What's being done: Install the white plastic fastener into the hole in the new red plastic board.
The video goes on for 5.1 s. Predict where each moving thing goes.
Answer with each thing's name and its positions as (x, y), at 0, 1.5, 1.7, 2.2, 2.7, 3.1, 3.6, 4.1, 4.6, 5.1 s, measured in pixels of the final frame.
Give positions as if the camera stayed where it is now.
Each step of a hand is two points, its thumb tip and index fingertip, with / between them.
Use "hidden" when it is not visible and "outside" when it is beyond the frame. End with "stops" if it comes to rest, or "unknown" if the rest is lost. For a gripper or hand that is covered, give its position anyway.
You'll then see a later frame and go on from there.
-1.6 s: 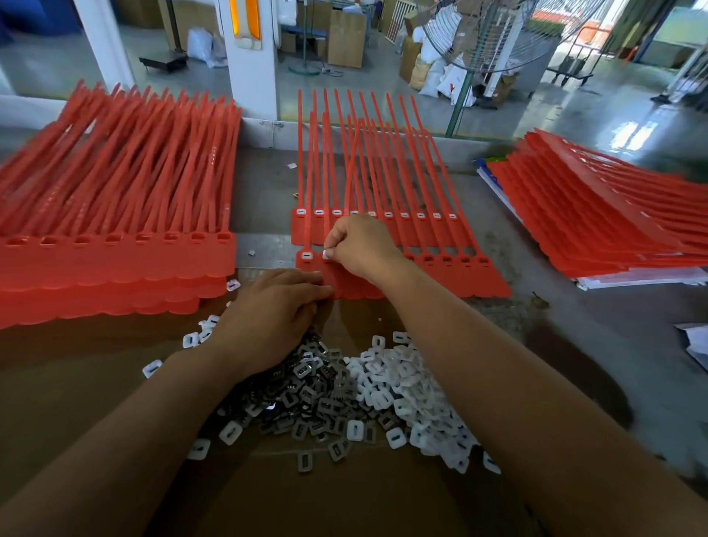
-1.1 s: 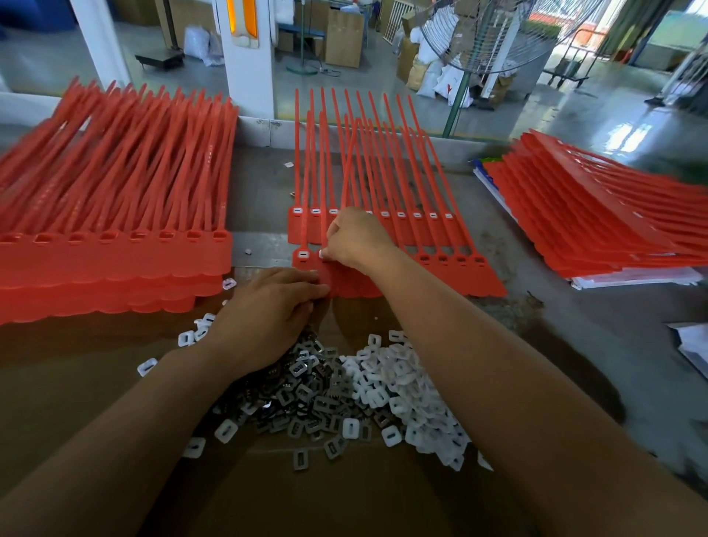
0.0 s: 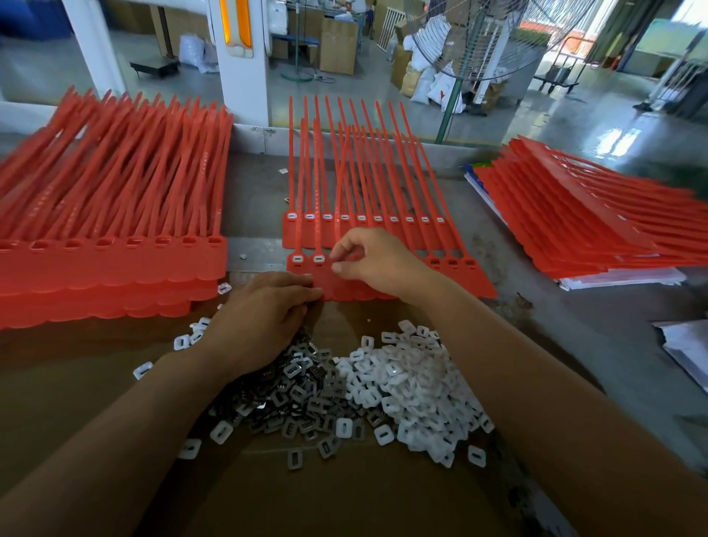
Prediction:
white plastic fastener: hidden (370, 303) (366, 282) (340, 253) (338, 257) stops
right hand: (328, 267)/(328, 260) (365, 309)/(368, 303) (355, 294)/(354, 280) (340, 249)/(335, 246) (334, 253)/(331, 253) (336, 255)/(341, 254) (336, 256)/(343, 247) (350, 254)/(349, 247) (397, 327)/(390, 316) (412, 331)/(413, 324)

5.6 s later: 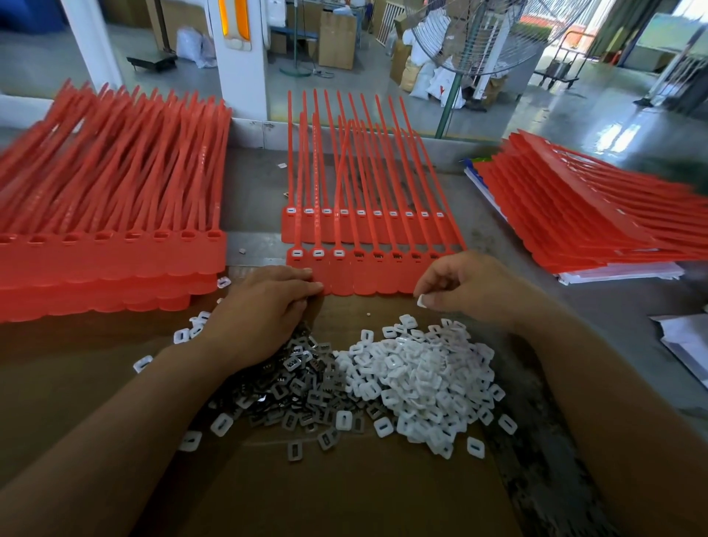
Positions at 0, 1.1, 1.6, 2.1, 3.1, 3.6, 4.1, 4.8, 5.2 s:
white plastic fastener: (423, 301) (358, 252) stops
white plastic fastener: hidden hidden hidden hidden hidden (432, 327) (416, 269) (378, 254) (379, 255)
right hand: (412, 300)/(412, 299) (356, 247)/(351, 248) (355, 255)/(354, 251) (360, 253)/(357, 243) (407, 301)/(409, 299) (424, 330)/(428, 323) (406, 261)/(409, 266) (376, 249)/(372, 249) (377, 252)/(373, 250)

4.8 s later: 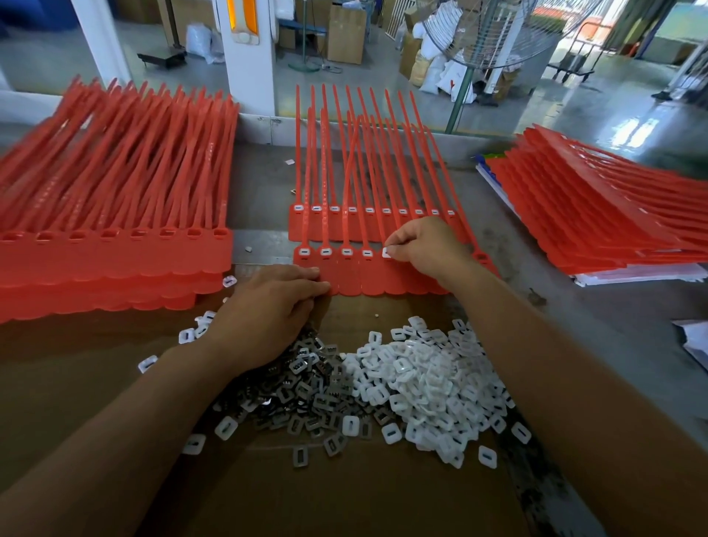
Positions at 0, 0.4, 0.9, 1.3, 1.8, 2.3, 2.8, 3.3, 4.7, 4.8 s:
white plastic fastener: (458, 324) (458, 324) (458, 324) (458, 324) (458, 324) (458, 324) (456, 322) (442, 278) (407, 255) (406, 255)
right hand: (384, 248)/(380, 248) (385, 251)/(381, 249) (391, 249)/(383, 243) (389, 249)/(386, 240) (395, 244)/(394, 241) (453, 315)/(452, 310) (448, 325)/(454, 318) (439, 276)/(431, 264) (404, 252)/(402, 252) (403, 253)/(403, 248)

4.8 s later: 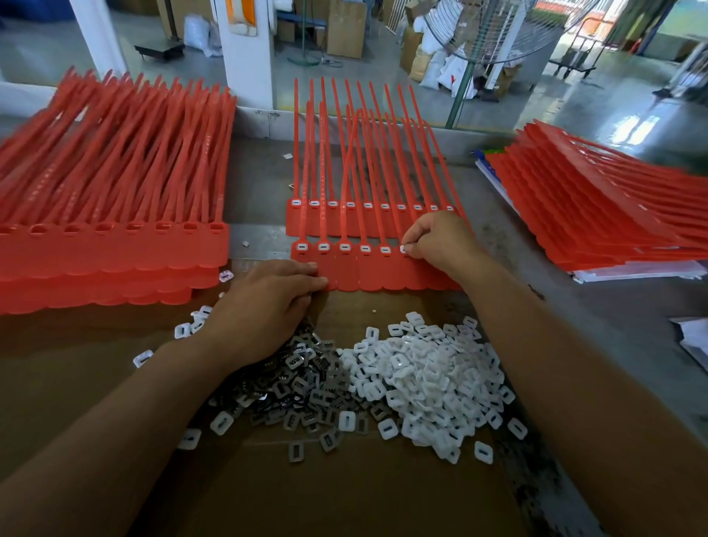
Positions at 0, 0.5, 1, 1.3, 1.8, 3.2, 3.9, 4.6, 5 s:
white plastic fastener: (470, 321) (470, 321) (470, 321) (470, 321) (465, 319) (423, 250) stops
right hand: (400, 247)/(400, 242) (406, 249)/(405, 237) (410, 245)/(405, 234) (446, 282)/(443, 281) (455, 322)/(467, 318) (419, 248)/(414, 242) (426, 248)/(418, 239) (424, 244)/(423, 230) (447, 310)/(447, 307)

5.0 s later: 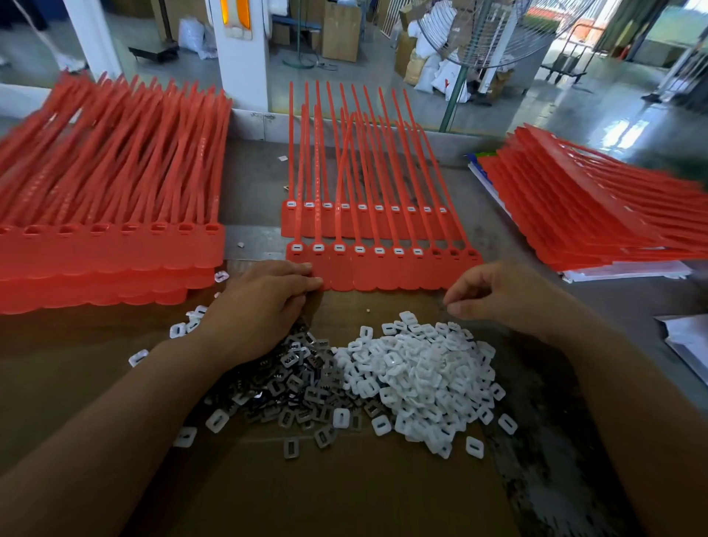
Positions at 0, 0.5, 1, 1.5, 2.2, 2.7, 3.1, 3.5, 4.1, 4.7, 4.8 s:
white plastic fastener: hidden (437, 325) (450, 272) (440, 246) (437, 250) stops
white plastic fastener: hidden hidden (453, 326) (453, 326) (453, 326) (453, 326) (453, 326) (453, 326) (447, 324) (456, 289) (454, 288)
right hand: (441, 310)/(441, 307) (429, 322)/(432, 320) (448, 268)/(444, 268) (438, 243)/(431, 239) (432, 246)/(428, 239) (430, 253)/(426, 235) (429, 250)/(428, 238) (444, 243)/(438, 236) (441, 327)/(443, 319) (454, 287)/(456, 285) (452, 288)/(452, 284)

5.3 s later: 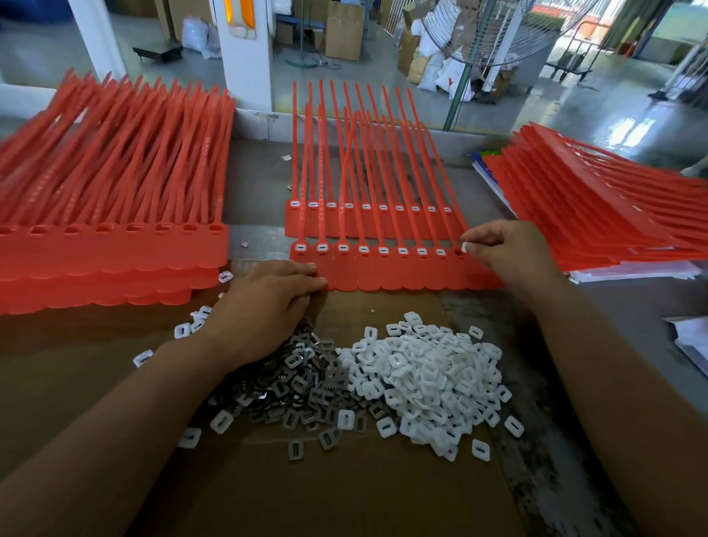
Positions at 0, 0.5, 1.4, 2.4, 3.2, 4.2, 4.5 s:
white plastic fastener: (476, 332) (476, 332) (476, 332) (476, 332) (470, 332) (475, 313) (491, 253)
right hand: (462, 245)/(458, 232) (458, 247)/(454, 242) (454, 255)/(456, 240) (468, 271)/(467, 267) (462, 334)/(460, 327) (469, 302)/(468, 311) (492, 242)/(483, 247)

